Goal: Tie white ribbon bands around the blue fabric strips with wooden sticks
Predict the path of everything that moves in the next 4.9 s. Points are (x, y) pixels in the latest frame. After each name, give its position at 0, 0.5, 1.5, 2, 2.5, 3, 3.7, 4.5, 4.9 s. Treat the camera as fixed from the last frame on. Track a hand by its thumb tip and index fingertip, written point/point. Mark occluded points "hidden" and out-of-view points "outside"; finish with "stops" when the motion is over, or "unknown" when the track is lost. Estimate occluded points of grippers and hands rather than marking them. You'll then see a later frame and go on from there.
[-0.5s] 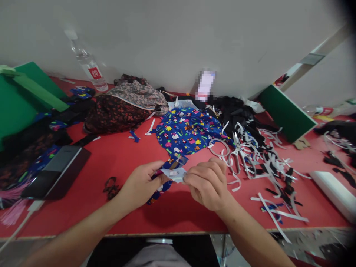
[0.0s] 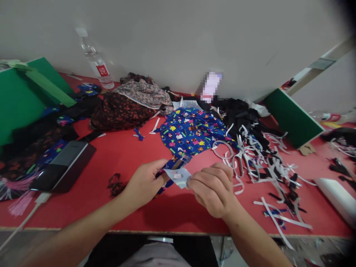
blue patterned fabric strip: (171, 171) (172, 170) (173, 178) (165, 177) (173, 162) (176, 159) (166, 179) (169, 180) (173, 176)
left hand: (171, 173)/(174, 177) (170, 173)/(171, 177) (177, 178)/(176, 181) (175, 165)/(174, 163) (161, 165)/(172, 153) (163, 162)/(174, 151) (177, 176)/(174, 175) (177, 178)/(178, 175) (179, 172)/(179, 172)
right hand: (193, 183)/(188, 186) (188, 189)/(182, 189) (192, 158)/(194, 162) (179, 164)/(184, 155) (196, 154)/(185, 156) (186, 160)/(187, 176) (188, 166)/(189, 172) (192, 165)/(197, 171) (193, 163)/(197, 171)

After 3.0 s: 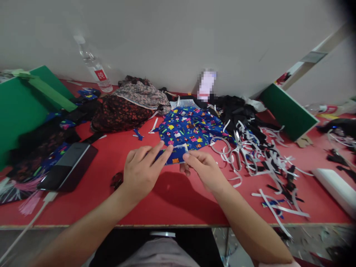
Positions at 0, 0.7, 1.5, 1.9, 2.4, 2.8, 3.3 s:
blue patterned fabric strip: (173, 154) (164, 174) (168, 174) (171, 171) (170, 172) (163, 184) (166, 184)
left hand: (161, 158)/(171, 147) (175, 170)/(172, 170) (174, 172)/(176, 170) (177, 167)/(177, 167) (179, 170)/(176, 168) (180, 163)/(183, 165) (182, 155)/(177, 163)
right hand: (182, 155)/(184, 170) (184, 160)/(187, 166) (188, 159)/(193, 164) (189, 157)/(194, 164) (186, 155)/(188, 154) (180, 163)/(187, 164) (180, 159)/(185, 160)

